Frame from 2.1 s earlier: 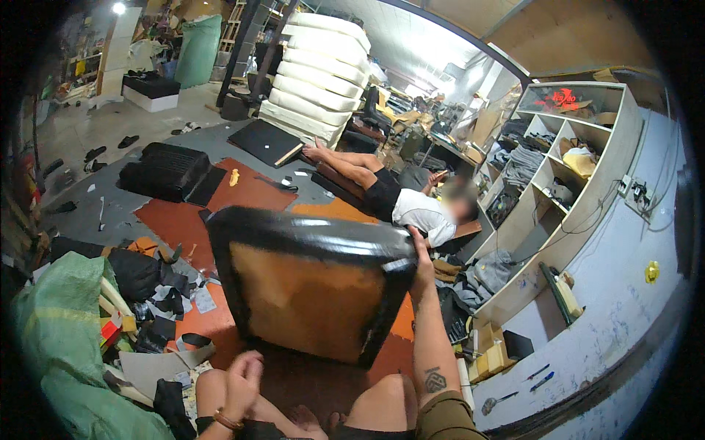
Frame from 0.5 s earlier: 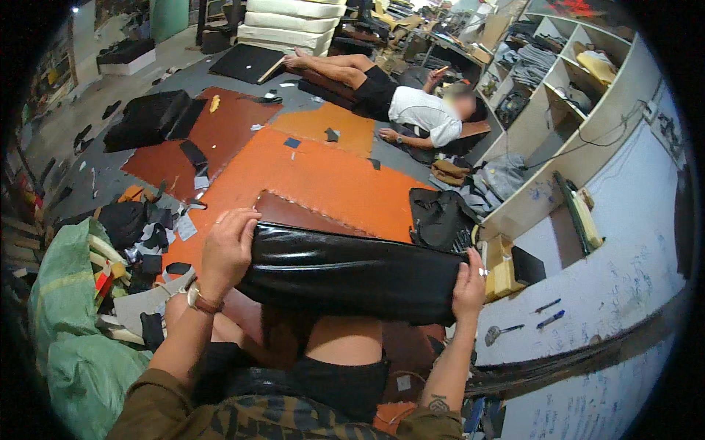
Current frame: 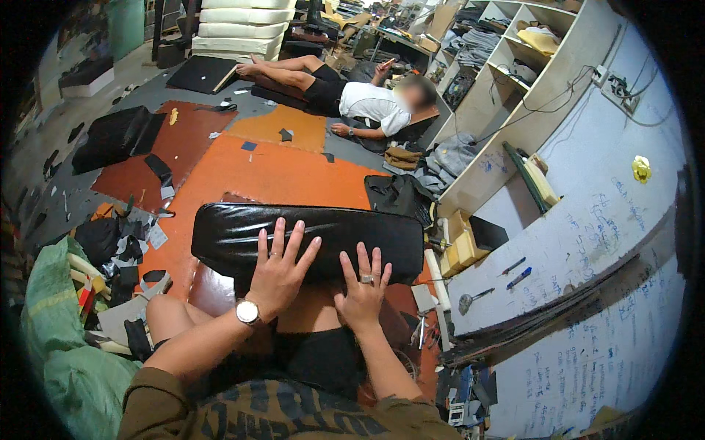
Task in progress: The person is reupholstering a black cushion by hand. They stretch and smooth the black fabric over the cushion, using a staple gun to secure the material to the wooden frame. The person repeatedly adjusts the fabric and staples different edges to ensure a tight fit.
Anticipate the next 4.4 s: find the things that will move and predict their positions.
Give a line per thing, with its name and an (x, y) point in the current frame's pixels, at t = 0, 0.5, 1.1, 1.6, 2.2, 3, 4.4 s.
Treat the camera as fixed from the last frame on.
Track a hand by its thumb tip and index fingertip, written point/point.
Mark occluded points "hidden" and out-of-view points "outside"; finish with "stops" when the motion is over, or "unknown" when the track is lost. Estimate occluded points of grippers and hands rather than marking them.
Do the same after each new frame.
left hand: (300, 264)/(316, 239) (294, 267)/(296, 261) (300, 264)/(301, 257) (272, 277)/(278, 267) (247, 267)/(246, 258) (296, 278)/(294, 272) (263, 254)/(263, 223)
right hand: (339, 288)/(341, 252) (345, 273)/(340, 263) (341, 275)/(342, 266) (344, 281)/(344, 276) (278, 271)/(283, 263) (350, 278)/(348, 272) (346, 309)/(353, 309)

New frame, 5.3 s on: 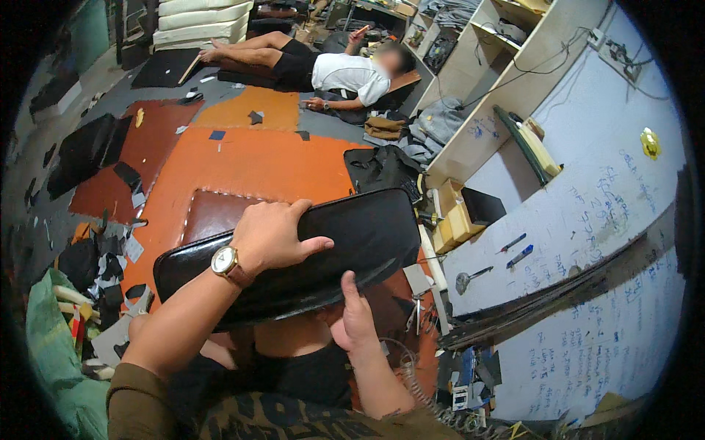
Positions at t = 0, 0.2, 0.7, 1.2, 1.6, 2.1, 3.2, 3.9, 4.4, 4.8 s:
black leather cushion with wooden base: (292, 258) (292, 257) (293, 257) (294, 216) (272, 190) (269, 192) (275, 207) (277, 216) (271, 224) (270, 220)
yellow pneumatic staple gun: hidden hidden hidden hidden (344, 340) (350, 239) (349, 360) hidden hidden hidden
left hand: (327, 245)/(306, 208) (328, 243)/(303, 205) (324, 273)/(298, 205) (295, 235)/(288, 170) (278, 185)/(266, 127) (288, 189)/(276, 132) (156, 198)/(175, 184) (257, 215)/(224, 199) (260, 219)/(225, 198) (254, 252)/(223, 192)
right hand: (349, 276)/(333, 269) (349, 270)/(335, 269) (335, 288)/(330, 313) (330, 289)/(331, 286) (332, 347)/(349, 344) (328, 249)/(332, 249) (341, 300)/(348, 298) (265, 234)/(252, 248) (266, 271)/(254, 270) (266, 280)/(266, 283)

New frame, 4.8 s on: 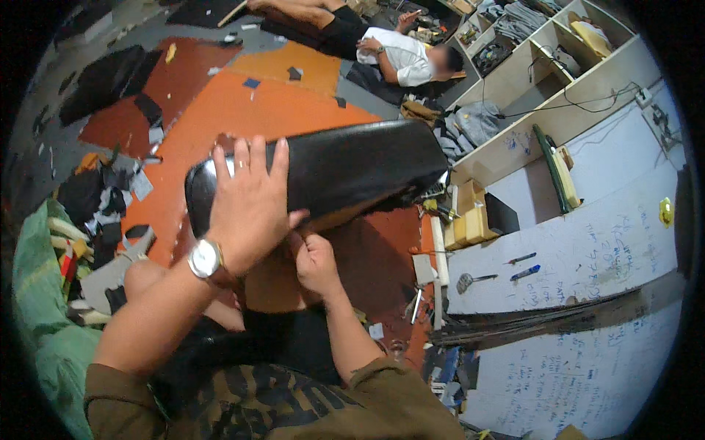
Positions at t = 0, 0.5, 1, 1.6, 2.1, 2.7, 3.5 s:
black leather cushion with wooden base: (314, 181) (293, 155) (294, 149) (297, 140) (287, 155) (311, 164) (307, 181)
yellow pneumatic staple gun: hidden (352, 315) (357, 291) (321, 177) (321, 214) (333, 258) (351, 324)
left hand: (295, 212)/(278, 142) (268, 155)/(256, 93) (282, 149)/(265, 96) (279, 132)/(275, 95) (218, 193)/(235, 116) (225, 193)/(233, 131) (218, 184)/(228, 133)
right hand: (291, 242)/(289, 245) (331, 323)/(360, 317) (348, 293)/(352, 292) (321, 179)/(320, 186) (313, 224)/(323, 215) (289, 173)/(277, 181) (237, 177)/(241, 194)

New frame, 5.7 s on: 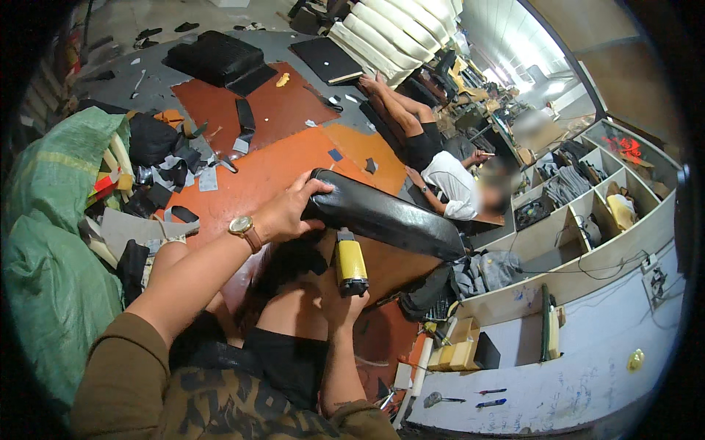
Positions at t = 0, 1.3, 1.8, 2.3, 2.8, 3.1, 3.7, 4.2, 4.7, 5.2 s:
black leather cushion with wooden base: (374, 233) (377, 311) (383, 322) (349, 259) (345, 255) (347, 258) (356, 263) (355, 263) (351, 256) (357, 261)
yellow pneumatic staple gun: (350, 264) hidden hidden (338, 377) stops
left hand: (318, 226)/(329, 187) (290, 326)/(279, 267) (270, 283)/(291, 259) (290, 153)/(291, 147) (417, 280)/(404, 264) (418, 281)/(411, 265) (410, 311)/(425, 287) (409, 310)/(424, 286) (390, 327)/(429, 287) (390, 316)/(429, 286)
right hand: (328, 270)/(338, 270) (476, 324)/(471, 314) (463, 320)/(461, 307) (432, 298)/(434, 286) (432, 286)/(431, 284) (421, 270)/(424, 268) (414, 324)/(434, 316) (392, 330)/(381, 320) (368, 314)/(363, 313) (398, 330)/(388, 324)

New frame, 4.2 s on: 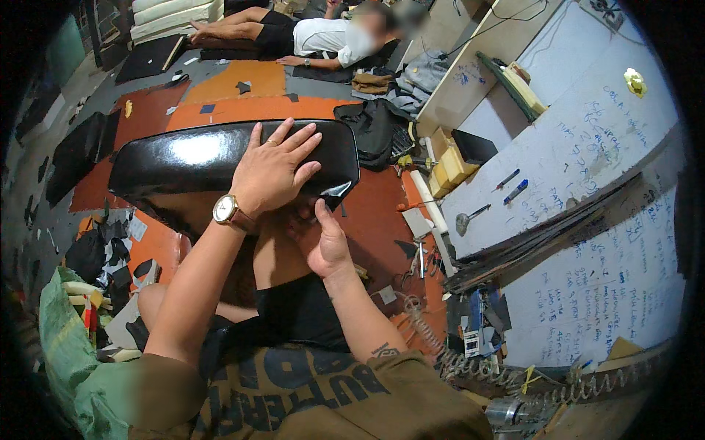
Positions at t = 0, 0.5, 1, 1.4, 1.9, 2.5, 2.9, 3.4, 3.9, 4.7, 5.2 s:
black leather cushion with wooden base: (233, 176) (238, 173) (236, 172) (233, 171) (235, 172) (233, 171) (233, 171) (248, 165) (263, 162) (249, 138) (243, 142)
yellow pneumatic staple gun: (357, 273) (357, 273) (357, 273) (357, 273) (357, 273) (357, 273) (357, 273) (357, 273) (357, 273) (353, 283) (372, 193)
left hand: (317, 169)/(315, 136) (322, 198)/(319, 133) (315, 188)/(319, 132) (308, 173)/(318, 131) (312, 179)/(333, 142) (311, 168)/(333, 145) (315, 176)/(335, 147) (310, 198)/(332, 143) (323, 194)/(344, 135) (319, 132)/(328, 88) (326, 135)/(331, 92)
right hand: (326, 199)/(310, 199) (312, 202)/(308, 204) (328, 194)/(322, 197) (338, 180)/(326, 188) (335, 178)/(326, 193) (340, 178)/(326, 183) (333, 174)/(320, 192) (323, 189)/(314, 214) (314, 202)/(307, 210) (335, 296)/(369, 288) (354, 207)/(357, 210)

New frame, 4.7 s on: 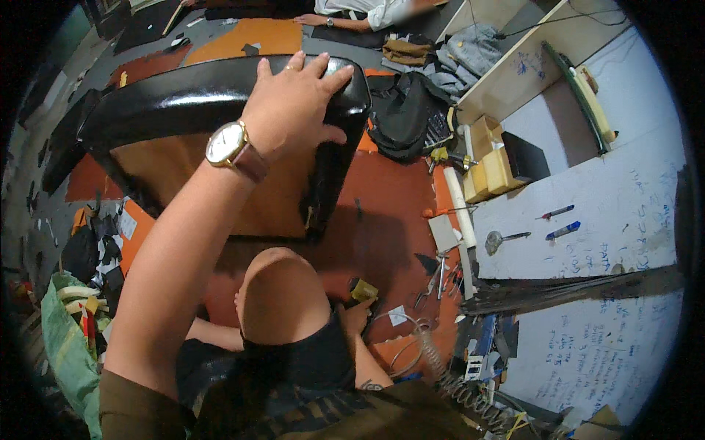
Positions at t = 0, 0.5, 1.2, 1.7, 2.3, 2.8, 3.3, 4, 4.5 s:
black leather cushion with wooden base: (226, 145) (219, 150) (223, 152) (220, 154) (215, 146) (211, 149) (235, 156) (193, 241) (207, 232)
yellow pneumatic staple gun: (362, 291) (396, 220) (379, 205) (371, 192) (310, 197) (314, 224) hidden hidden hidden
left hand: (330, 134)/(349, 68) (341, 142)/(352, 75) (335, 140)/(354, 87) (287, 107)/(285, 65) (264, 133)/(298, 77) (264, 139)/(280, 80) (130, 101)/(128, 108) (94, 282)/(106, 262) (94, 274)/(120, 255)
right hand: (340, 306)/(379, 300) (371, 237)/(376, 239) (343, 212)/(352, 200) (334, 193)/(342, 185) (286, 199)/(298, 197) (298, 234)/(317, 219) (418, 309)/(419, 304) (404, 163)/(399, 153) (367, 224)/(349, 228)

